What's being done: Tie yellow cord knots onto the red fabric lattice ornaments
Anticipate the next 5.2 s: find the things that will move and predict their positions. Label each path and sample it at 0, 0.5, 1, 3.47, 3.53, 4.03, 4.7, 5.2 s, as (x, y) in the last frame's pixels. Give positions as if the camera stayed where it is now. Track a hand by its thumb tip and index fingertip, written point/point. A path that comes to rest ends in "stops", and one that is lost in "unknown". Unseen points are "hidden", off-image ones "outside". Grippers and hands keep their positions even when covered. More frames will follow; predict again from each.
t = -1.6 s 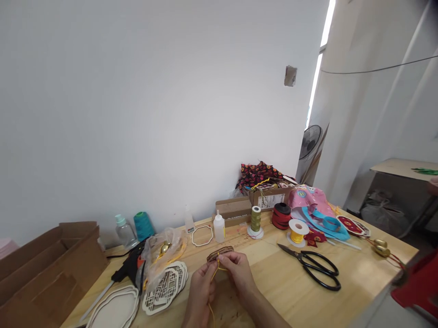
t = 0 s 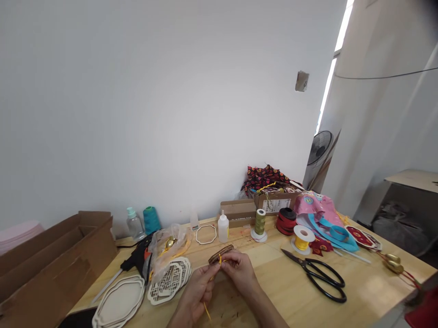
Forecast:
red fabric ornament with wooden frame: (221, 252) (221, 251) (222, 249) (231, 253) (229, 252) (229, 251) (230, 255) (228, 251)
length of yellow cord: (220, 262) (221, 260) (223, 264) (231, 262) (229, 261) (225, 255) (232, 256) (229, 257)
left hand: (220, 263)/(216, 270) (221, 262)/(222, 264) (223, 257)/(225, 261) (225, 257)/(226, 258) (224, 258)/(226, 258) (226, 257)/(228, 257) (231, 261)/(233, 259) (230, 259)/(232, 260)
right hand: (219, 263)/(217, 260) (221, 259)/(219, 258) (224, 254)/(221, 260) (253, 267)/(249, 268) (236, 266)/(234, 259) (231, 251)/(225, 258) (236, 247)/(232, 257) (235, 255)/(231, 266)

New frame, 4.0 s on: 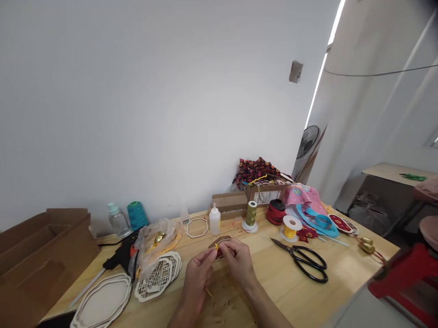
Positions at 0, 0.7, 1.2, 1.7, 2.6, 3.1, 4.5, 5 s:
red fabric ornament with wooden frame: (220, 244) (221, 248) (220, 244) (218, 250) (218, 255) (218, 255) (206, 253) (206, 249)
length of yellow cord: (217, 248) (223, 249) (221, 250) (216, 266) (217, 271) (217, 269) (214, 257) (211, 253)
left hand: (218, 250)/(220, 250) (223, 254)/(224, 252) (221, 252)/(223, 252) (217, 255)/(220, 253) (217, 266)/(218, 267) (212, 260)/(213, 252) (217, 259)/(220, 255) (210, 255)/(216, 255)
right hand: (222, 244)/(217, 251) (228, 240)/(224, 249) (227, 248)/(223, 258) (228, 242)/(223, 265) (221, 250)/(222, 255) (222, 245)/(220, 249) (214, 248)/(224, 265) (214, 253)/(208, 258)

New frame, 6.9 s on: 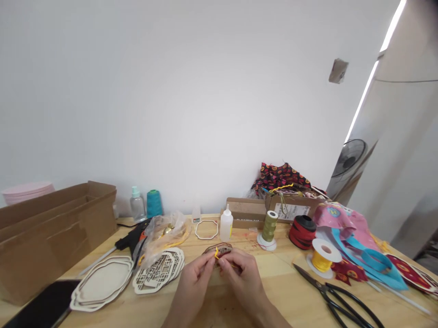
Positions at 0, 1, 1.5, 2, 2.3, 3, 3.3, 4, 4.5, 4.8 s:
red fabric ornament with wooden frame: (219, 250) (216, 251) (217, 250) (222, 237) (223, 235) (226, 239) (225, 240) (228, 241) (227, 243) (224, 247)
length of yellow cord: (217, 254) (216, 256) (224, 265) (223, 260) (224, 263) (217, 259) (218, 260) (224, 265) (226, 270) (223, 276)
left hand: (217, 258)/(224, 247) (219, 259)/(226, 255) (222, 265)/(229, 266) (223, 261)/(227, 259) (223, 259)/(228, 256) (218, 259)/(222, 256) (218, 261)/(219, 266) (223, 265)/(223, 271) (225, 261)/(229, 271) (227, 265)/(227, 274)
right hand: (222, 259)/(215, 267) (219, 264)/(213, 268) (227, 248)/(232, 269) (227, 253)/(236, 269) (228, 252)/(236, 269) (227, 259)/(232, 265) (226, 258)/(231, 264) (231, 254)/(230, 264) (231, 256)/(231, 269) (228, 263)/(227, 267)

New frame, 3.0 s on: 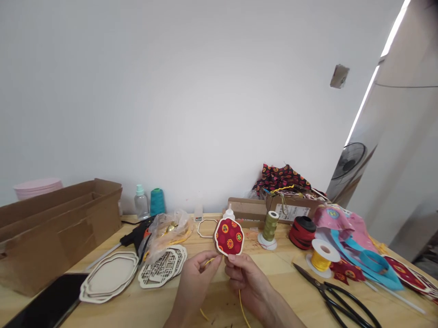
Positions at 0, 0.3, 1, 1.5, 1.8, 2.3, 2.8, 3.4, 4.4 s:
red fabric ornament with wooden frame: (229, 238) (228, 239) (231, 240) (230, 241) (227, 245) (228, 242) (227, 238) (222, 243) (223, 260)
length of yellow cord: (220, 257) (221, 257) (227, 262) (229, 267) (226, 273) (223, 269) (224, 261) stops
left hand: (222, 257)/(225, 254) (221, 259)/(222, 264) (226, 262)/(226, 268) (229, 258)/(232, 268) (230, 262)/(230, 270) (223, 259)/(218, 270) (223, 258)/(221, 266) (227, 258)/(231, 266) (220, 257)/(223, 271)
right hand: (230, 256)/(235, 262) (229, 255)/(234, 262) (234, 252)/(233, 262) (234, 254)/(234, 266) (231, 260)/(230, 265) (230, 255)/(232, 264) (232, 249)/(233, 260) (232, 246)/(231, 267) (225, 265)/(222, 261)

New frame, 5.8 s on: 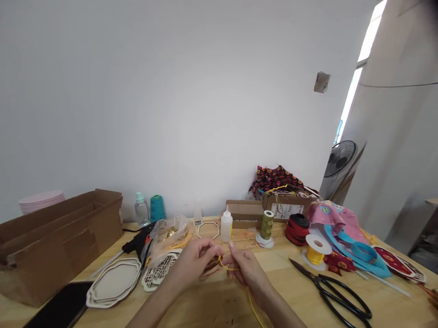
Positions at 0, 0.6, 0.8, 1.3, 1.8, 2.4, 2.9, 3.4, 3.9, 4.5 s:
red fabric ornament with wooden frame: (212, 262) (201, 271) (209, 257) (217, 246) (219, 252) stops
length of yellow cord: (224, 266) (225, 291) (218, 275) (222, 265) (219, 266) (223, 268) (222, 263) (217, 265) stops
left hand: (221, 246)/(222, 259) (217, 301)/(224, 309) (208, 287)/(212, 291) (225, 266)/(225, 281) (222, 263)/(219, 278) (222, 264)/(226, 271) (221, 263)/(226, 266) (216, 264)/(221, 262) (222, 264)/(227, 265) (217, 263)/(221, 262)
right hand: (227, 243)/(221, 268) (217, 266)/(223, 284) (223, 252)/(220, 269) (228, 246)/(221, 261) (223, 272)/(226, 287) (233, 271)/(231, 279) (228, 265)/(223, 276) (221, 270)/(210, 265) (224, 269)/(214, 265) (221, 268)/(215, 269)

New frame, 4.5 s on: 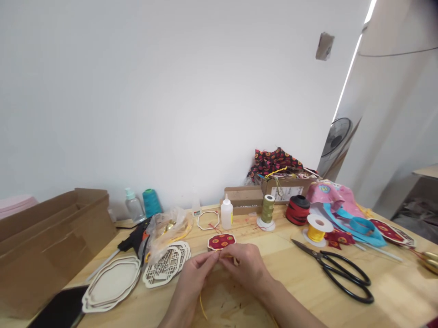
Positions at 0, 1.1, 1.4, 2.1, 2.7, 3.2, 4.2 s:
red fabric ornament with wooden frame: (221, 241) (216, 243) (217, 244) (216, 249) (219, 243) (220, 241) (222, 244)
length of yellow cord: (220, 255) (220, 268) (220, 269) (231, 266) (227, 267) (224, 254) (224, 252)
left hand: (220, 253)/(224, 251) (221, 254)/(217, 252) (219, 253)/(215, 249) (220, 258)/(217, 252) (223, 259)/(221, 249) (220, 256)/(219, 253) (223, 252)/(226, 256)
right hand: (224, 258)/(218, 259) (221, 257)/(217, 262) (219, 256)/(220, 260) (310, 245)/(296, 272) (222, 255)/(219, 271) (228, 246)/(227, 254) (230, 241)/(230, 241)

